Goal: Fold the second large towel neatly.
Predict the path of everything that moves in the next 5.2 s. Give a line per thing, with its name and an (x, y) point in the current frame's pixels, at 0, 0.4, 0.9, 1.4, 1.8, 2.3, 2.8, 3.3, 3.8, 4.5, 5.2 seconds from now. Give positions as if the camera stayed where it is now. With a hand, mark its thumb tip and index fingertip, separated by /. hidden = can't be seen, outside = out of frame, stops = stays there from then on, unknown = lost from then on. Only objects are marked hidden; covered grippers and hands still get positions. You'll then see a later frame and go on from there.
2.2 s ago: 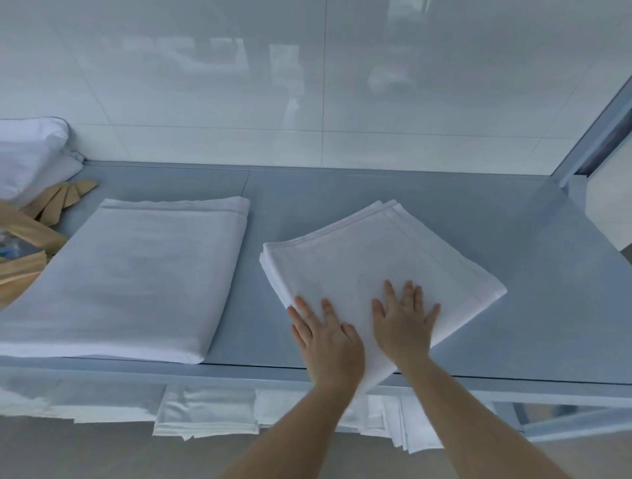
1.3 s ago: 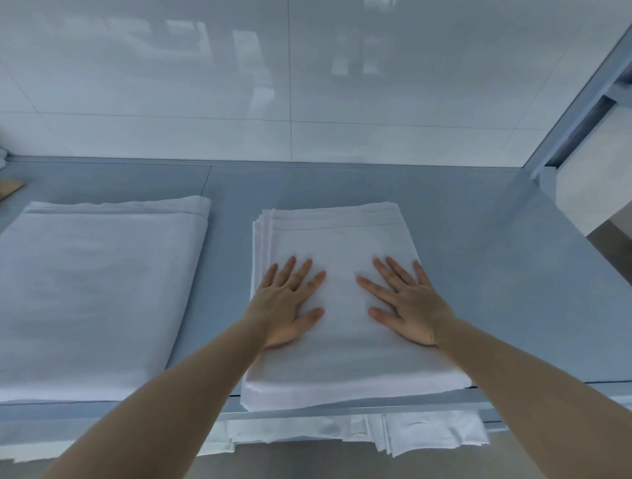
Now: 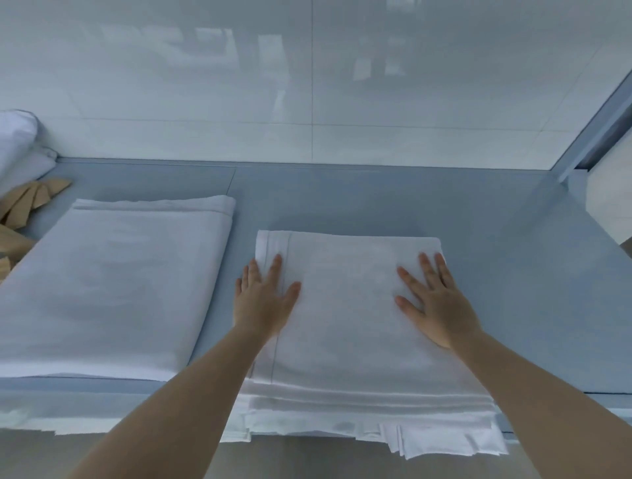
folded white towel with stitched hem: (357, 318) (355, 316) (361, 337) (364, 364) (263, 341) (71, 283) (80, 250) (83, 265) (82, 269) (138, 280) (174, 286)
folded large white towel: (111, 288) (111, 288) (111, 288) (111, 288) (111, 288) (111, 288) (111, 288) (111, 288) (111, 288) (150, 381) (172, 388)
left hand: (294, 281)/(275, 253) (300, 301)/(274, 270) (289, 321)/(275, 288) (246, 338)/(245, 307) (126, 316)/(128, 281) outside outside/(5, 210) outside/(5, 230) (40, 275)/(52, 251) (95, 306)/(105, 267) (128, 316)/(129, 274)
right hand: (399, 296)/(402, 265) (413, 305)/(429, 280) (426, 330)/(439, 296) (450, 339)/(455, 301) (353, 310)/(365, 271) (158, 269)/(182, 239) (154, 237)/(173, 211) (167, 255)/(181, 233) (107, 275)/(124, 249) (156, 295)/(184, 261) (232, 268)/(261, 240)

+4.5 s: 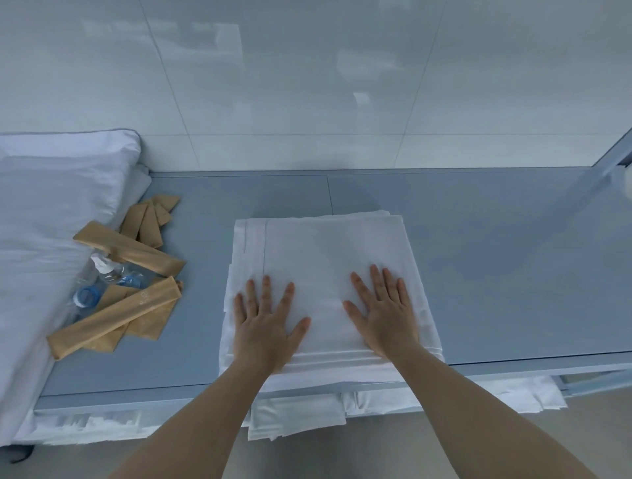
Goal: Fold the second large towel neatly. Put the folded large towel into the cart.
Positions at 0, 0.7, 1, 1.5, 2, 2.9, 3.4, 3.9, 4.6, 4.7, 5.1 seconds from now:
folded white towel with stitched hem: (326, 288) (350, 291) (351, 292) (351, 292) (351, 292) (357, 304) (362, 346) (367, 381) outside outside outside
folded large white towel: (331, 375) (362, 378) (365, 379) (365, 379) (365, 379) (373, 394) (370, 451) outside outside outside outside
left hand: (304, 315)/(287, 279) (333, 320)/(312, 284) (331, 279)/(319, 251) (304, 246)/(287, 225) (334, 315)/(315, 283) (307, 312)/(275, 282) (301, 355)/(275, 308) (292, 383)/(275, 331) (423, 419)/(431, 363) (474, 444)/(492, 388) outside
right hand: (349, 301)/(357, 269) (395, 271)/(405, 245) (341, 257)/(339, 233) (375, 236)/(381, 214) (381, 305)/(381, 278) (411, 289)/(434, 258) (426, 335)/(452, 297) (443, 382)/(475, 339) outside outside unknown

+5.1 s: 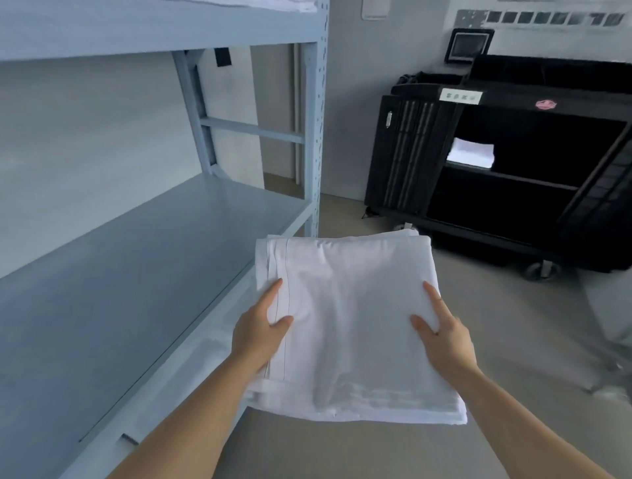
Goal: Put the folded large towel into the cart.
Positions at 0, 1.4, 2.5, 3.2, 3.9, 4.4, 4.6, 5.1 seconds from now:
folded white towel with stitched hem: (353, 322) (499, 214) (490, 188) (470, 202) (459, 208) (456, 214) (456, 210) (457, 208)
folded large white towel: (355, 415) (490, 256) (491, 210) (470, 219) (456, 226) (454, 231) (454, 227) (454, 223)
left hand: (289, 313)/(279, 277) (463, 204)/(461, 188) (466, 182)/(462, 175) (451, 197)/(449, 190) (443, 202)/(442, 195) (438, 210)/(435, 204) (450, 212)/(450, 208) (448, 214)/(443, 210)
right hand: (411, 312)/(424, 279) (537, 212)/(549, 198) (514, 187)/(519, 178) (489, 202)/(494, 195) (476, 208)/(481, 201) (474, 216)/(479, 211) (461, 215)/(460, 210) (463, 216)/(466, 214)

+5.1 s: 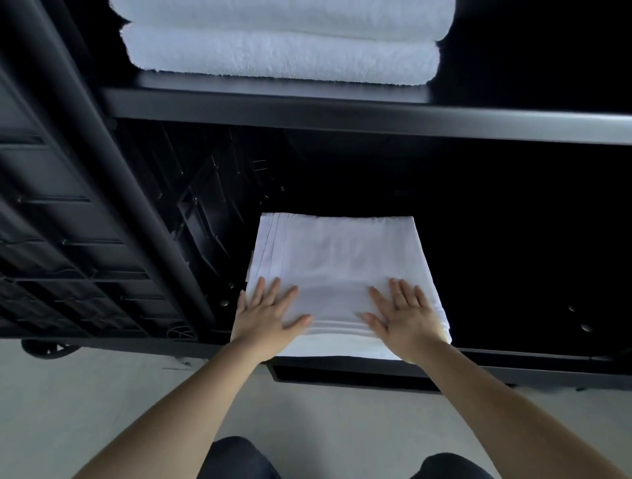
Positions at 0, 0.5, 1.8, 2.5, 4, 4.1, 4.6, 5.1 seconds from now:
folded white towel with stitched hem: (340, 277) (338, 277) (343, 256) stops
folded large white towel: (340, 346) (340, 344) (345, 325) stops
left hand: (310, 315)/(296, 281) (289, 367)/(302, 318) (329, 271)/(311, 246) (327, 276)/(297, 250) (316, 311)/(291, 278) (311, 315)/(292, 285) (308, 245)/(284, 228) unknown
right hand: (365, 313)/(373, 281) (379, 355)/(371, 303) (361, 283)/(372, 257) (320, 216)/(326, 202) (398, 318)/(417, 293) (397, 321)/(414, 297) (420, 253)/(424, 249) unknown

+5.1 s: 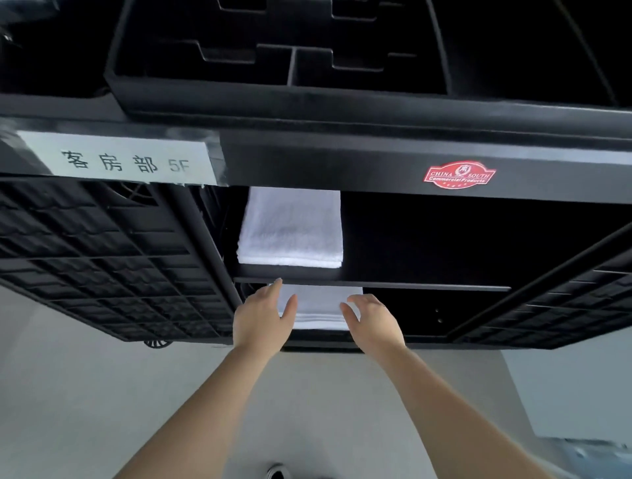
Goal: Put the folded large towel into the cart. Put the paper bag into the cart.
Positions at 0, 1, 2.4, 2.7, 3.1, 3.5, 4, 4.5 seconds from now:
left hand: (291, 295)/(277, 277) outside unknown
right hand: (344, 301)/(349, 294) outside unknown

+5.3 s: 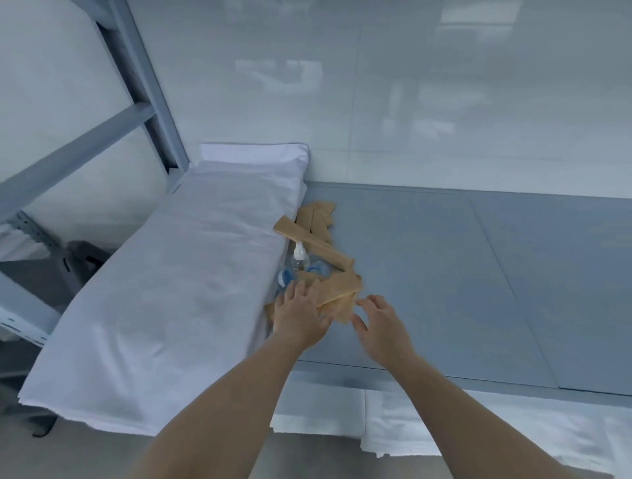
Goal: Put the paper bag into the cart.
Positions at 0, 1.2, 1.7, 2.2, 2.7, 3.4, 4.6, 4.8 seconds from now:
long narrow brown paper bag: (318, 294) (279, 300) (266, 311) (294, 332) (296, 309) (294, 317) (603, 324) outside
small flat brown paper bags: (338, 306) (325, 304) (327, 314) (341, 335) (342, 317) (351, 318) outside outside
left hand: (331, 307)/(314, 277) (279, 319)/(272, 301) (268, 330)/(261, 309) (293, 351)/(288, 332) (296, 333)/(291, 313) (293, 342)/(287, 322) (589, 352)/(588, 311) outside
right hand: (353, 313)/(357, 298) (303, 342)/(308, 305) (297, 348)/(305, 311) (323, 398)/(315, 336) (349, 334)/(335, 306) (350, 344)/(342, 301) outside outside

